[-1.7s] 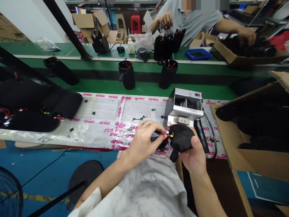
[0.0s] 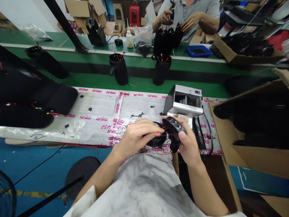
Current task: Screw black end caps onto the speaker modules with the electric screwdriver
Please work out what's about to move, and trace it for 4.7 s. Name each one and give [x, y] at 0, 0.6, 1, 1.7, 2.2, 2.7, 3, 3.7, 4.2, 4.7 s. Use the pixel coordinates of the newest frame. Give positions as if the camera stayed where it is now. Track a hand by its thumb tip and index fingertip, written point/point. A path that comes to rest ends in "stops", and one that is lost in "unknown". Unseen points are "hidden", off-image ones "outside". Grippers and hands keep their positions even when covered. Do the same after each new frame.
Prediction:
black end cap with strap: [174, 128] [176, 128] [176, 129] [173, 135] [166, 135] [158, 135] stops
left hand: [159, 133]/[164, 131] [163, 130]/[166, 131] [168, 132]/[166, 132] [161, 150]/[153, 118] [161, 148]/[154, 123] [158, 152]/[152, 118] [150, 134]/[156, 120] [147, 130]/[156, 123] [145, 131]/[151, 122] [148, 129]/[151, 124]
right hand: [178, 130]/[169, 120] [181, 131]/[171, 120] [182, 132]/[171, 121] [168, 145]/[169, 124] [159, 151]/[166, 126] [147, 146]/[164, 123] [149, 144]/[167, 125] [168, 139]/[166, 127] [167, 138]/[166, 130] [167, 138]/[167, 130]

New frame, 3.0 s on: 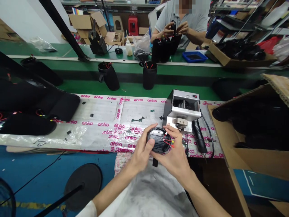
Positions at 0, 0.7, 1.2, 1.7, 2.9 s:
left hand: [150, 139]/[155, 125] [147, 134]/[156, 127] [145, 136]/[152, 127] [148, 133]/[151, 129] [160, 125]/[171, 135]
right hand: [150, 149]/[166, 129] [168, 143]/[166, 131] [167, 142]/[166, 134] [167, 142]/[166, 134] [195, 127]/[202, 127]

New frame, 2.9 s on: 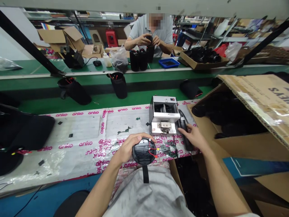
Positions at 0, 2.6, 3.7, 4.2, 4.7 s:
black electric screwdriver: [185, 133] [188, 113] hidden [192, 136] [193, 136]
left hand: [143, 134]/[155, 142] [142, 135]/[150, 140] [157, 166]/[150, 160] [158, 166]/[150, 160] [143, 139]/[150, 132]

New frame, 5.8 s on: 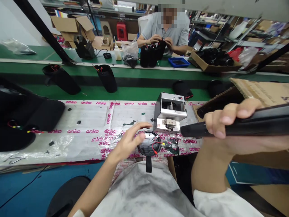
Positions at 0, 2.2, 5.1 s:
black cylindrical speaker module: [149, 145] [144, 135] [122, 117]
black end cap with strap: [149, 143] [143, 133] [118, 105]
black electric screwdriver: [242, 124] [193, 133] hidden
left hand: [150, 138]/[152, 128] [157, 146]/[139, 125] [130, 118]/[125, 110]
right hand: outside/[227, 119] [206, 131]/[174, 134] unknown

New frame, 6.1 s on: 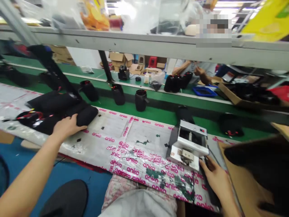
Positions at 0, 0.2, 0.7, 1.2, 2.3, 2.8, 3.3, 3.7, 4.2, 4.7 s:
black cylindrical speaker module: [103, 125] [112, 129] [137, 141] [152, 156] [154, 157] stops
black end cap with strap: hidden hidden [229, 158] [232, 157] [168, 172] [176, 150] stops
right hand: [200, 158]/[200, 156] [206, 158]/[206, 153] [222, 163]/[233, 160] [229, 161]/[236, 161] [171, 176]/[172, 162] [186, 152]/[172, 134] [185, 161]/[172, 136] [179, 167]/[174, 138] [183, 163]/[172, 138] [182, 163]/[173, 137]

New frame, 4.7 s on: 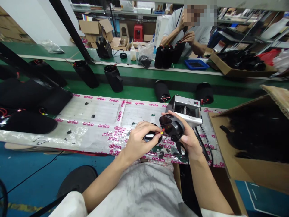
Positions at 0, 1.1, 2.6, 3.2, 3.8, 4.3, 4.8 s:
black end cap with strap: [172, 127] [170, 131] [152, 134] [153, 137] stops
left hand: [160, 132]/[162, 132] [156, 130]/[158, 129] [143, 129]/[150, 121] [140, 133]/[146, 127] [141, 130]/[148, 125] [150, 123]/[152, 126] [157, 121]/[165, 133]
right hand: [181, 136]/[170, 113] [176, 140]/[168, 117] [157, 140]/[161, 122] [162, 138]/[161, 131] [161, 138]/[162, 133] [163, 137]/[162, 134] [204, 130]/[199, 131]

